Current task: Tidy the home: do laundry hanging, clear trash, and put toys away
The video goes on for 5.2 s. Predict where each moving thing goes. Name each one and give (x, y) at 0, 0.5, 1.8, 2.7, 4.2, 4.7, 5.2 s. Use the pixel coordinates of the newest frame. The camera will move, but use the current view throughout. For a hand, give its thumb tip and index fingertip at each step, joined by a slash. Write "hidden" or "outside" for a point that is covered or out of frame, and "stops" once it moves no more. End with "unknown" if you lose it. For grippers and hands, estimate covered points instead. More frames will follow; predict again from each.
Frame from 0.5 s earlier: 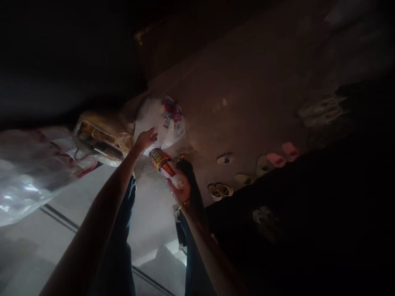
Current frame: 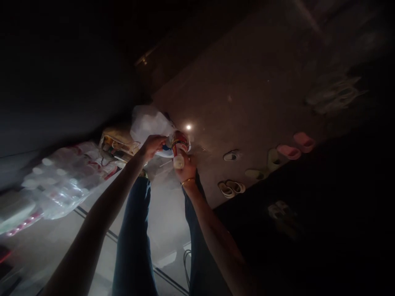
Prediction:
red and orange snack package: (179, 148) (173, 140) hidden (157, 146) (159, 157) (151, 153) (151, 153)
white plastic trash bag: (154, 130) (141, 135) (186, 131) (171, 129) (167, 134) (148, 131) (141, 135)
left hand: (168, 140)/(166, 144) (175, 145)/(172, 149) (175, 141)/(181, 142) (148, 143)/(146, 146) (156, 159)/(157, 158) (145, 156)/(148, 155) (135, 165)/(140, 164)
right hand: (172, 161)/(177, 151) (168, 149)/(168, 140) unknown

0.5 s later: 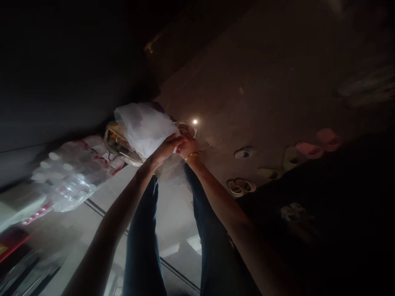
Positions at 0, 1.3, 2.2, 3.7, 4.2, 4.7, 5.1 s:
red and orange snack package: (184, 135) hidden (166, 142) (168, 153) (159, 148) stops
white plastic trash bag: (150, 129) (199, 125) (182, 123) (177, 129) (157, 125) (149, 130) (149, 130)
left hand: (187, 141)/(184, 145) (186, 137)/(192, 137) (156, 138)/(155, 141) (165, 155)/(166, 155) (153, 152)/(155, 151) (142, 161)/(147, 160) (144, 158)/(148, 157)

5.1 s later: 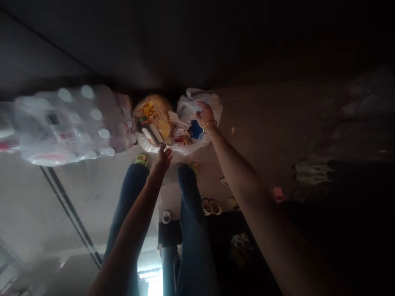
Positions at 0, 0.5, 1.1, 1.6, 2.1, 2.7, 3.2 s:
white plastic trash bag: (195, 122) (193, 124) (123, 278) hidden hidden hidden hidden
left hand: (163, 144)/(166, 145) (159, 153)/(161, 153) outside unknown
right hand: (198, 112)/(196, 102) (201, 139)/(202, 132) outside outside outside unknown

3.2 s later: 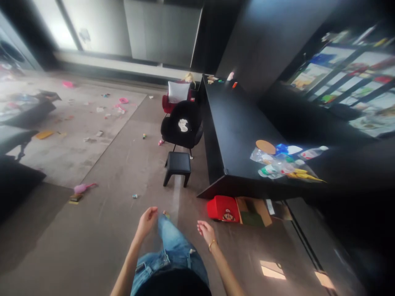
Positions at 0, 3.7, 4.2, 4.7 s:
black garment: (182, 118) hidden (154, 98) (138, 93)
white cloth: (183, 125) hidden hidden (125, 90)
right hand: (199, 224)/(198, 223) (179, 119)/(179, 121) (155, 99)/(151, 99) (142, 98)/(143, 100)

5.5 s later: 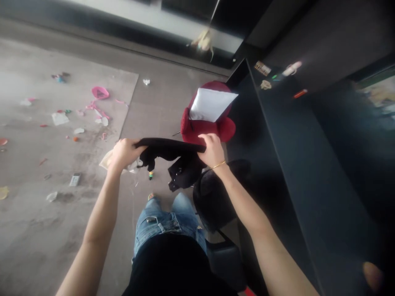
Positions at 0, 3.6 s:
white cloth: (117, 162) (241, 40)
left hand: (144, 145)/(143, 146) (249, 44)/(247, 54)
right hand: (199, 149)/(197, 140) (276, 83)/(276, 88)

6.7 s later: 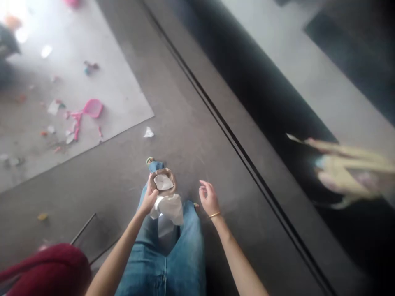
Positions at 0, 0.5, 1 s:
crumpled white tissue: (148, 132) (148, 132) (139, 132)
right hand: (201, 189)/(199, 182) (152, 139)/(152, 135) (141, 133)/(143, 134)

